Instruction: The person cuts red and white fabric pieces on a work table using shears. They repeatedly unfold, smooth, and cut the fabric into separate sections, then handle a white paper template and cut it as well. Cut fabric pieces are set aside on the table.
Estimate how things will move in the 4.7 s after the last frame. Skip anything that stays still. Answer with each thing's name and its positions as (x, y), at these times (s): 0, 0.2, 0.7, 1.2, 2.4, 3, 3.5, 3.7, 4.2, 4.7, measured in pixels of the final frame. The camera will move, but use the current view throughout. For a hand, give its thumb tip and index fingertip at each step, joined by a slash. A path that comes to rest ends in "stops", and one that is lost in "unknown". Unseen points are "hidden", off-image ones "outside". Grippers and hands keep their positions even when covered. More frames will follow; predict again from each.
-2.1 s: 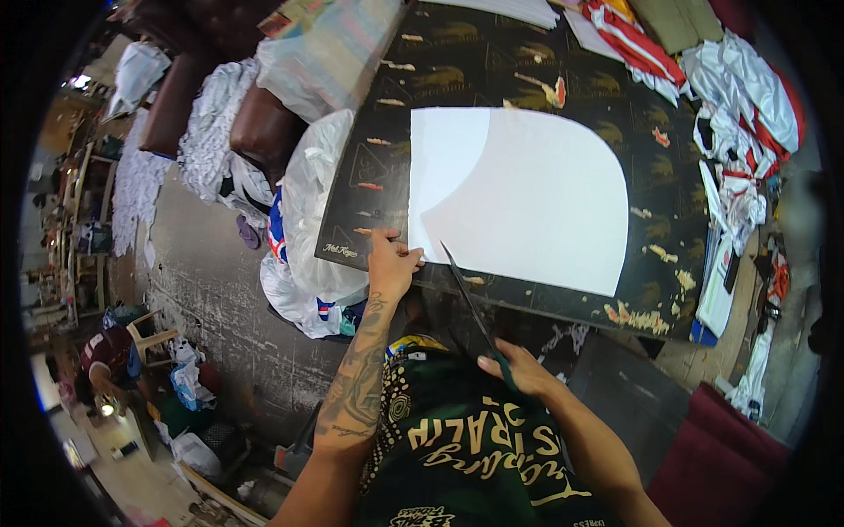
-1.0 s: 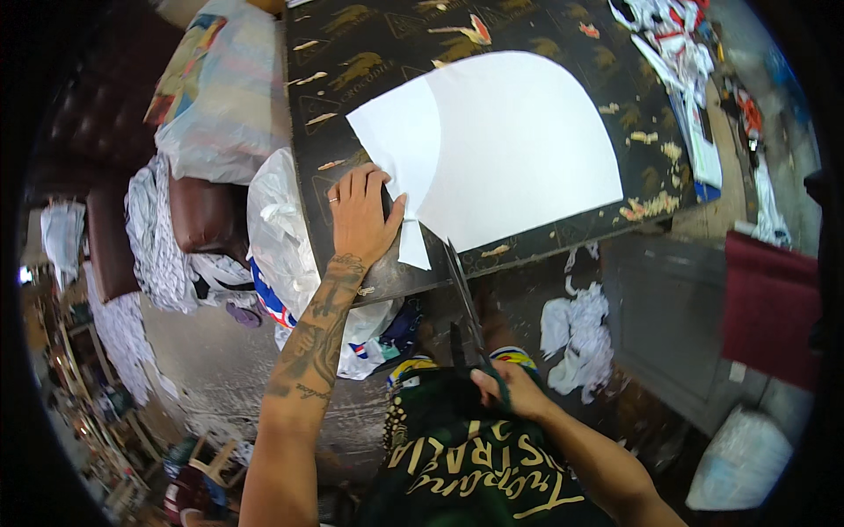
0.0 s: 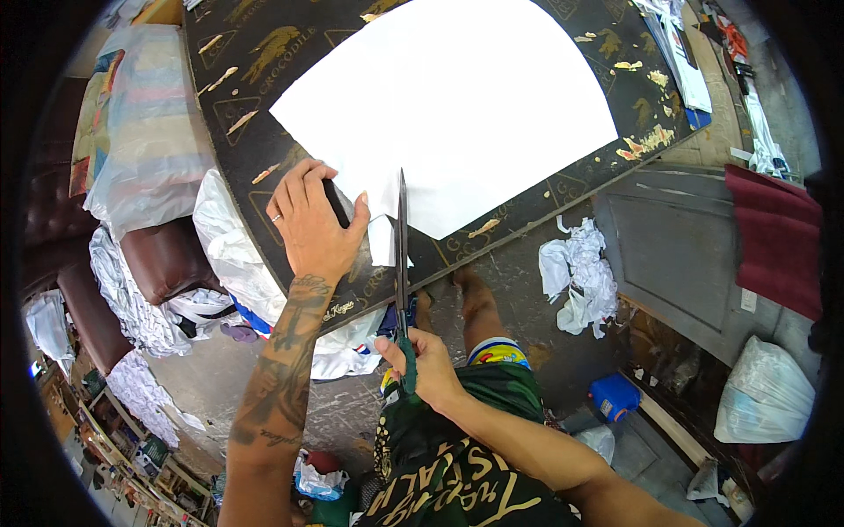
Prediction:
large shears with green handles: (402, 287) (409, 279) (425, 230) (430, 161) (644, 97) (659, 85) stops
rounded white fabric piece: (455, 112) (457, 106) (463, 101) (460, 92) (470, 74) (505, 137) (465, 159) (473, 156) hidden outside
left hand: (359, 199)/(331, 174) (358, 201)/(330, 176) (358, 206)/(328, 178) (361, 215)/(329, 186) (500, 143)/(479, 102) (558, 220)/(551, 225) (505, 236)/(491, 246) (480, 256)/(472, 252) unknown
right hand: (374, 340)/(391, 357) (384, 331)/(402, 348) (404, 285)/(433, 309) (419, 214)/(458, 241) (648, 129)/(655, 128) (576, 98)/(568, 82) (498, 65)/(495, 44) (523, 67)/(520, 48) unknown

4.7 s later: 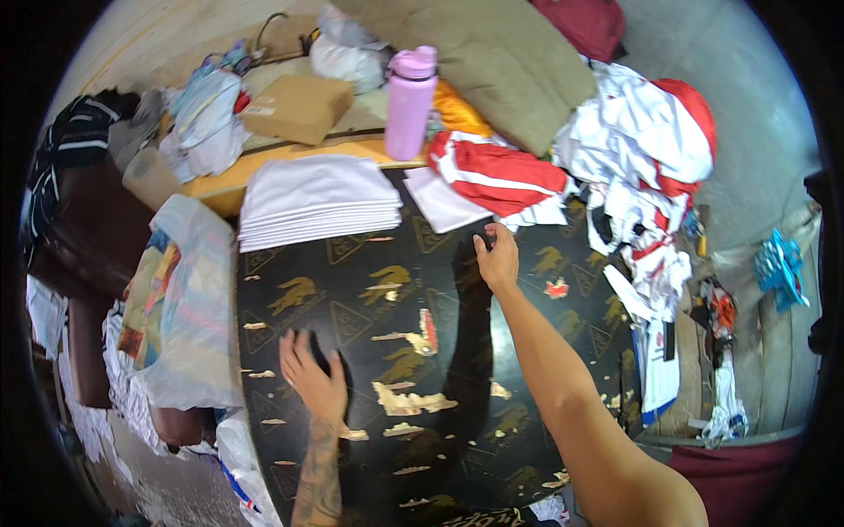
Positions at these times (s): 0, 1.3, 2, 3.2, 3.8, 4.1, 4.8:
white fabric sheet with red panels: (498, 178) (615, 367) outside (561, 478) (330, 503) outside (461, 441)
left hand: (331, 350)/(301, 327) (496, 427)/(502, 415) outside outside outside unknown
right hand: (475, 235)/(487, 227) (769, 339)/(785, 310) (611, 416)/(625, 392) unknown

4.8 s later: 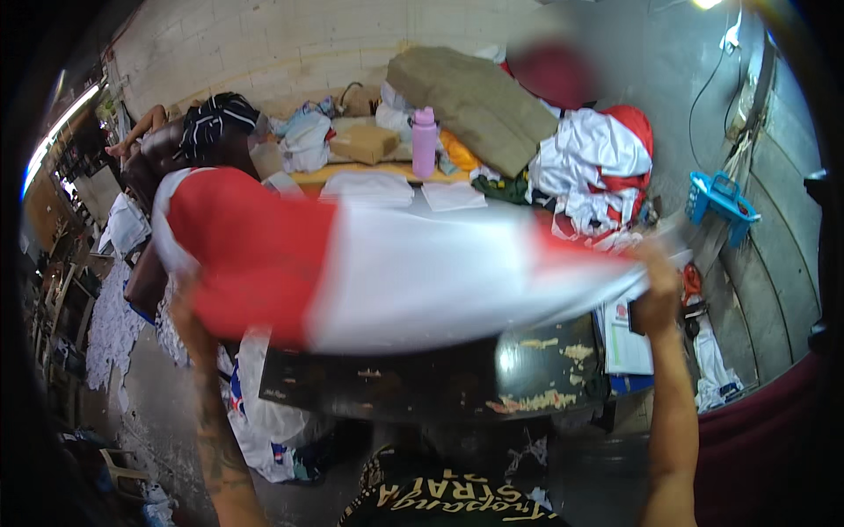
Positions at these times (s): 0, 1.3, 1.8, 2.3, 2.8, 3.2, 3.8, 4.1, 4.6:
white fabric sheet with red panels: (402, 270) (422, 376) (426, 354) (425, 339) (440, 368) (444, 340) (438, 332) (438, 330) (443, 324)
left hand: (201, 291)/(197, 271) (319, 267)/(306, 248) (240, 391)/(224, 393) (297, 460)/(306, 451) (239, 373)/(233, 362) (296, 276)/(291, 284) (302, 260)/(293, 265) (305, 255)/(294, 259) (453, 288)/(456, 271)
right hand: (646, 268)/(631, 243) (519, 298)/(530, 277) (553, 431)/(561, 432) (571, 444)/(565, 442) (645, 375)/(640, 370) (597, 275)/(597, 284) (564, 273)/(571, 284) (561, 266)/(568, 276) (568, 339)/(574, 333)

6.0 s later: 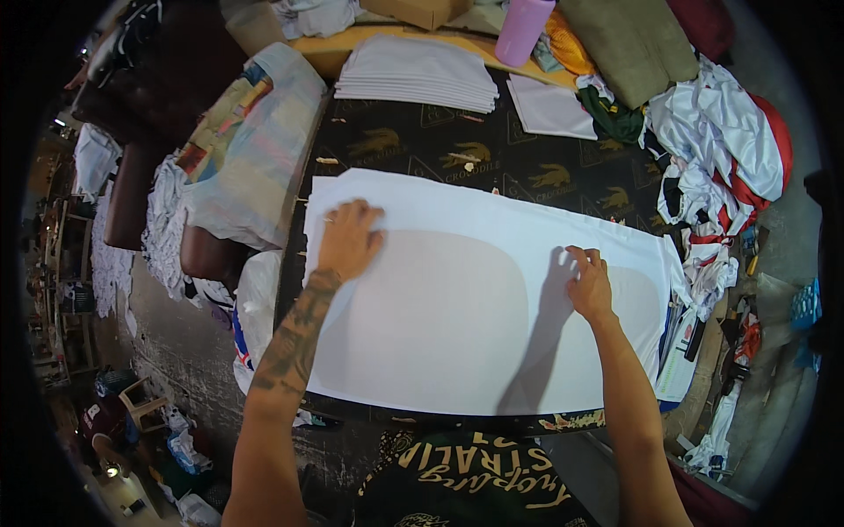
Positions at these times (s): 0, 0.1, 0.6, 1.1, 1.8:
white fabric sheet with red panels: (494, 296) (491, 295) (475, 298) (501, 311) (527, 312)
left hand: (372, 225)/(367, 199) (337, 195)/(332, 176) (248, 324)/(236, 318) (349, 268)/(333, 233) (621, 318)/(629, 308)
right hand: (582, 275)/(577, 246) (583, 278)/(583, 251) (531, 383)/(534, 372) (613, 410)/(617, 408) (620, 409)/(626, 409)

